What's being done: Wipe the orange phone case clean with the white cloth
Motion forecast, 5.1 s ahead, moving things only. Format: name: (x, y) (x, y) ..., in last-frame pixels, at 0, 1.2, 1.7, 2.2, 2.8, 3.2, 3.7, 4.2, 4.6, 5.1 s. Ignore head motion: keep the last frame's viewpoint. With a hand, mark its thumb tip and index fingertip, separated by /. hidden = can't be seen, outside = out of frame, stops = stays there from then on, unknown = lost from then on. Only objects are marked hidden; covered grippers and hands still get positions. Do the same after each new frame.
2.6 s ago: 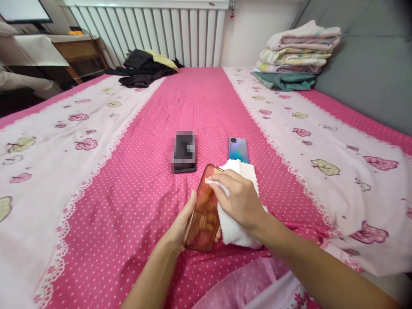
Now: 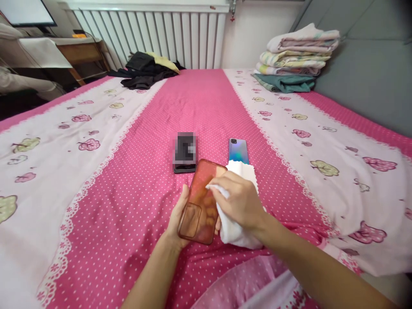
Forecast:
translucent orange phone case: (202, 202) (202, 197) (204, 197) (196, 194) (209, 200) (204, 197) (197, 194) (199, 193) (182, 192) (186, 190)
left hand: (188, 186)/(219, 191) (190, 185)/(215, 194) (190, 185)/(222, 197) (183, 184)/(212, 186) (198, 189)/(221, 198) (189, 185)/(216, 188) (183, 183)/(212, 184) (184, 184)/(212, 185) (166, 204)/(198, 179) (169, 206)/(196, 183)
right hand: (215, 186)/(209, 186) (213, 200)/(210, 204) (225, 179)/(220, 181) (209, 203)/(203, 205) (204, 204)/(198, 207) (209, 205)/(202, 209) (203, 210)/(198, 212) (205, 205)/(202, 209) (201, 217)/(196, 220) (200, 222)/(197, 229)

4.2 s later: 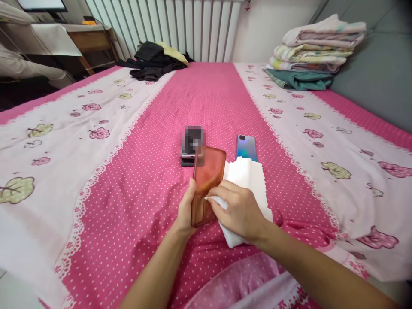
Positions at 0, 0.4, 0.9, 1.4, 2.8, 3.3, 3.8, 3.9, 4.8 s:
translucent orange phone case: (207, 185) (192, 182) (196, 181) (194, 180) (191, 178) (174, 177) (179, 179) (180, 178) (191, 179)
left hand: (192, 176)/(221, 178) (178, 192)/(208, 170) (179, 195)/(205, 175) (180, 189)/(202, 174) (174, 182)/(204, 173) (157, 181)/(191, 161) (161, 180)/(194, 162) (163, 179)/(195, 162) (176, 173)/(203, 169)
right hand: (213, 198)/(209, 201) (208, 208)/(202, 211) (207, 213)/(204, 220) (205, 212)/(201, 217) (213, 206)/(210, 214) (214, 189)/(212, 190) (216, 183)/(216, 183) (218, 181)/(218, 180) (207, 211)/(204, 210)

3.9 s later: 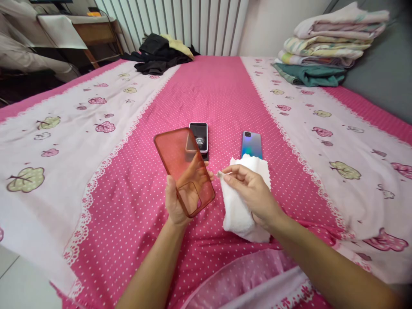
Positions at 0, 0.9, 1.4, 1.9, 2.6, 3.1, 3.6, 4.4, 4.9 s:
translucent orange phone case: (185, 172) (195, 174) (223, 168) (222, 172) (223, 169) (234, 177) (224, 165) (235, 171) (230, 171)
left hand: (168, 173)/(200, 157) (181, 167)/(208, 164) (206, 184)/(219, 174) (190, 182)/(216, 179) (192, 180)/(214, 177) (195, 170)/(221, 174) (189, 168)/(213, 162) (196, 174)/(218, 174) (195, 171)/(213, 172)
right hand: (223, 176)/(223, 176) (210, 206)/(207, 205) (206, 202)/(201, 201) (205, 201)/(198, 201) (205, 200)/(197, 199) (211, 206)/(206, 209) (219, 192)/(213, 191) (209, 199)/(201, 195) (209, 203)/(198, 202)

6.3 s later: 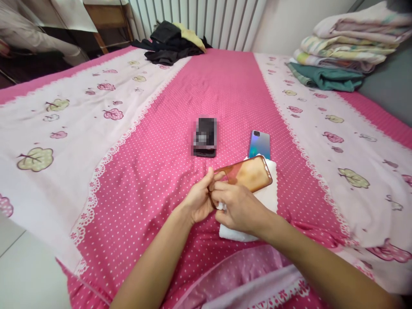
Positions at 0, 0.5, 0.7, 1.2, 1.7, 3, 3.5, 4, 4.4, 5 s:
translucent orange phone case: (239, 179) (229, 175) (221, 170) (212, 160) (217, 159) (208, 153) (211, 154) (217, 157) (214, 153) (217, 150)
white cloth: (251, 204) (249, 204) (249, 203) (250, 203) (250, 203) (276, 178) (251, 196) (249, 197) (247, 195) (245, 197)
left hand: (213, 169)/(228, 174) (205, 165)/(223, 164) (197, 160)/(214, 158) (186, 157)/(203, 152) (189, 159)/(204, 155) (177, 153)/(194, 145) (188, 157)/(207, 149) (195, 164)/(211, 150) (191, 163)/(209, 161) (183, 157)/(202, 144)
right hand: (222, 208)/(219, 212) (221, 202)/(229, 196) (228, 194)/(232, 183) (236, 179)/(235, 168) (233, 187)/(236, 181) (285, 147)/(272, 151) (241, 171)/(242, 170) (233, 182)/(234, 180) (229, 210)/(215, 176) (238, 198)/(223, 188)

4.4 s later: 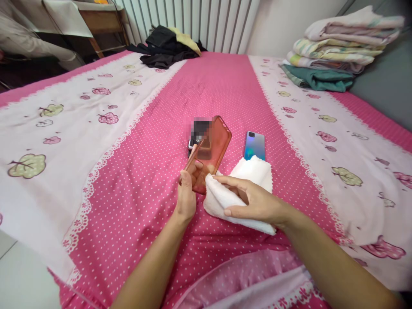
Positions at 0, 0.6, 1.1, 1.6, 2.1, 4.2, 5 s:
translucent orange phone case: (208, 156) (210, 153) (201, 155) (209, 156) (211, 157) (216, 158) (213, 160)
white cloth: (241, 197) (240, 199) (235, 196) (236, 198) (238, 200) hidden (249, 222)
left hand: (184, 167)/(203, 164) (176, 161)/(196, 148) (168, 162)/(190, 149) (173, 163)/(193, 150) (174, 163)/(195, 153) (176, 159)/(198, 150) (182, 159)/(207, 153)
right hand: (223, 213)/(210, 179) (233, 200)/(218, 191) (230, 170)/(229, 185) (224, 169)/(227, 178) (233, 166)/(240, 172) unknown

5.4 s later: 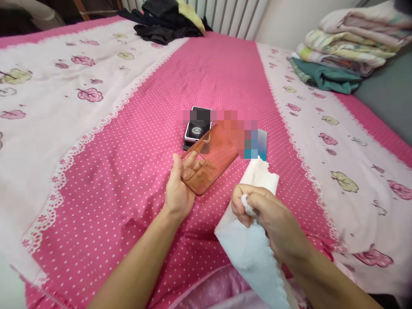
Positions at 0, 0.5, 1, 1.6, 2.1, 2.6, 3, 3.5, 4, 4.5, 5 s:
translucent orange phone case: (212, 155) (222, 165) (243, 169) (231, 172) (229, 178) (232, 187) (223, 180) (222, 177) (226, 185) (213, 180) (205, 172)
white cloth: (251, 235) (249, 234) (249, 244) (242, 236) (242, 237) (243, 238) (241, 239) (237, 238) (247, 237) (249, 233) (247, 233)
left hand: (176, 152)/(205, 146) (185, 171)/(220, 164) (205, 182)/(231, 182) (197, 163)/(229, 165) (197, 162)/(221, 161) (204, 163)/(229, 168) (196, 160)/(220, 164) (194, 163)/(220, 166) (201, 161)/(221, 170) (182, 157)/(207, 162) (171, 177)/(206, 143)
right hand: (242, 202)/(245, 215) (242, 189)/(237, 199) (229, 197)/(225, 199) (209, 210)/(197, 201) (211, 212)/(199, 212) (216, 215)/(209, 222) (206, 208)/(202, 219) (201, 200)/(209, 218) (211, 212)/(209, 217) (226, 195)/(223, 196) (211, 199)/(209, 200)

